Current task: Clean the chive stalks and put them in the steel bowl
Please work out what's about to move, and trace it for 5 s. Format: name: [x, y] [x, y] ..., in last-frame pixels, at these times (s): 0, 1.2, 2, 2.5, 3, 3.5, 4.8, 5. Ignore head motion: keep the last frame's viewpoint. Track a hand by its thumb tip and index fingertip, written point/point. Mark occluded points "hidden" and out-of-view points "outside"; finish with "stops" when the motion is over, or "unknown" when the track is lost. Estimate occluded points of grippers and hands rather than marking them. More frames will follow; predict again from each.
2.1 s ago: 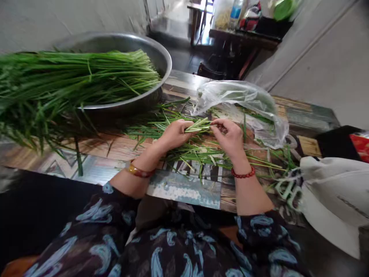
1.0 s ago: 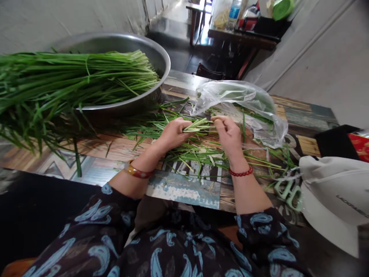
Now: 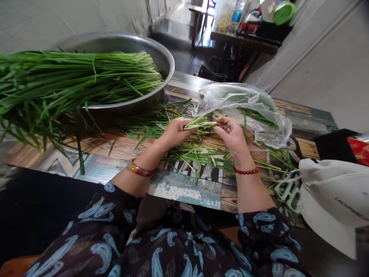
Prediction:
small bunch of chives: [193, 125] [193, 125] [196, 132] [188, 109] [174, 71] hidden hidden hidden
left hand: [198, 127]/[188, 134] [201, 128]/[190, 135] [196, 133]/[197, 136] [196, 112]/[198, 116] outside/[183, 34] unknown
right hand: [213, 127]/[215, 123] [214, 127]/[213, 126] [213, 126]/[212, 125] [208, 129]/[209, 117] [183, 109]/[178, 107] [174, 136]/[171, 134] [198, 115]/[195, 125] [217, 114]/[212, 118]

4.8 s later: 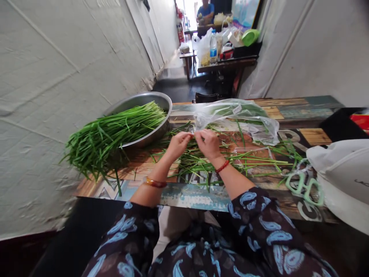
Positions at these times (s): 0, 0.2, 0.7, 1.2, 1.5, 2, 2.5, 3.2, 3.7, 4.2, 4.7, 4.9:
few thin chive stalks: hidden hidden [183, 131] [194, 142] [194, 142] [196, 141] [184, 134] [184, 137] [188, 141] [188, 139] [191, 143] [192, 142]
left hand: [193, 137]/[197, 138] [200, 132]/[204, 129] [176, 134]/[181, 132] [195, 145]/[198, 145] [191, 144]/[193, 151] [194, 144]/[194, 151] [182, 138]/[186, 139] [187, 139]/[189, 136] [191, 142]/[191, 148] stops
right hand: [196, 132]/[197, 140] [214, 127]/[212, 131] [206, 132]/[205, 134] [198, 139]/[199, 143] [219, 128]/[216, 133] [203, 136]/[203, 139] [210, 138]/[209, 140] [206, 139]/[205, 140] [211, 132]/[209, 134] [212, 136]/[210, 138] [204, 143]/[202, 141] [202, 143]/[202, 144]

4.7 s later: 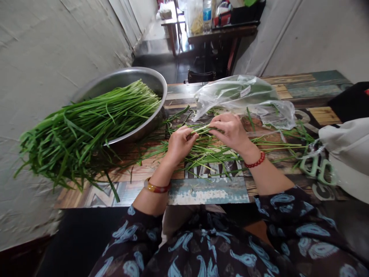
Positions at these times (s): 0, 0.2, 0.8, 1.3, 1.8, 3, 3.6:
few thin chive stalks: [195, 132] [195, 131] [194, 129] [196, 133] [190, 126] [152, 91] hidden
translucent plastic bag: [244, 98] [244, 98] [244, 98] [244, 98] [244, 98] [244, 98] [246, 90]
left hand: [197, 134]/[194, 141] [197, 134]/[194, 141] [194, 132]/[192, 140] [196, 135]/[194, 141] [190, 129]/[188, 135] [158, 98]/[156, 78] [218, 90]/[219, 84]
right hand: [210, 131]/[207, 129] [208, 131]/[208, 133] [223, 112]/[222, 123] [206, 129]/[207, 132] [220, 122]/[216, 118] [210, 130]/[208, 130] [209, 128]/[208, 126]

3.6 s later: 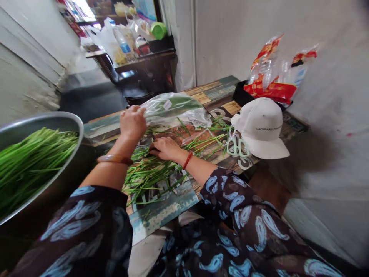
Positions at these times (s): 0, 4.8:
large bundle of chives: [175, 105] [152, 158]
right hand: [151, 152]/[151, 150] [146, 157]/[158, 156]

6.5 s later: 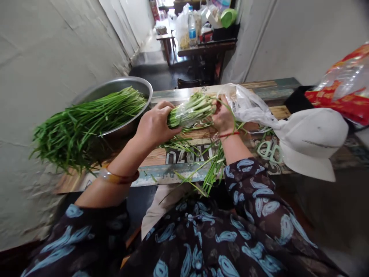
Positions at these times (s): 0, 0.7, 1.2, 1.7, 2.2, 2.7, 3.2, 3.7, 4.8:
large bundle of chives: [176, 117] [161, 125] [149, 138] [163, 148] [162, 149] [158, 152] [152, 156] [163, 141] [162, 137]
clear tape band: [187, 112] [172, 117] [165, 130] [181, 141] [181, 142] [181, 143] [181, 147] [184, 125] [185, 127]
pile of loose chive scraps: [209, 165] [202, 150] [204, 123] [197, 118] stops
single chive piece: hidden hidden [188, 178] [188, 178] [188, 177] [225, 122] hidden hidden hidden
left hand: [180, 126]/[178, 115] [171, 133]/[167, 120] [158, 145]/[154, 136] [177, 154]/[172, 147] [176, 154]/[169, 147] [175, 155]/[171, 143] [171, 159]/[170, 144] [177, 131]/[178, 129] [182, 139]/[182, 126]
right hand: [217, 91]/[209, 96] [200, 170]/[195, 164] [198, 138]/[193, 135] [205, 189]/[203, 182] [205, 184]/[196, 186] [218, 141]/[213, 147] [194, 151]/[191, 136] [190, 130]/[193, 126] [185, 125]/[186, 128]

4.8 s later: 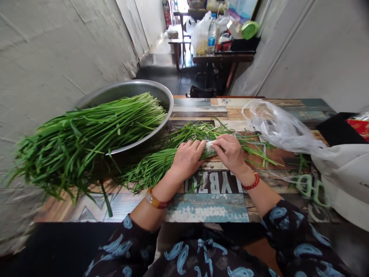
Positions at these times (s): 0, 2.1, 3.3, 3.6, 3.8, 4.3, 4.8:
large bundle of chives: [182, 155] [185, 143] [180, 146] [179, 152] [181, 153] [179, 148] [179, 149]
clear tape band: [210, 146] [201, 134] [219, 134] [244, 137] [262, 138] [267, 129] [249, 130]
left hand: [204, 160]/[205, 143] [195, 147]/[191, 132] [196, 146]/[193, 132] [197, 152]/[197, 138] [199, 155]/[202, 141] [196, 148]/[195, 133] [194, 153]/[194, 131]
right hand: [212, 145]/[212, 148] [261, 124]/[258, 127] [244, 131]/[238, 132] unknown

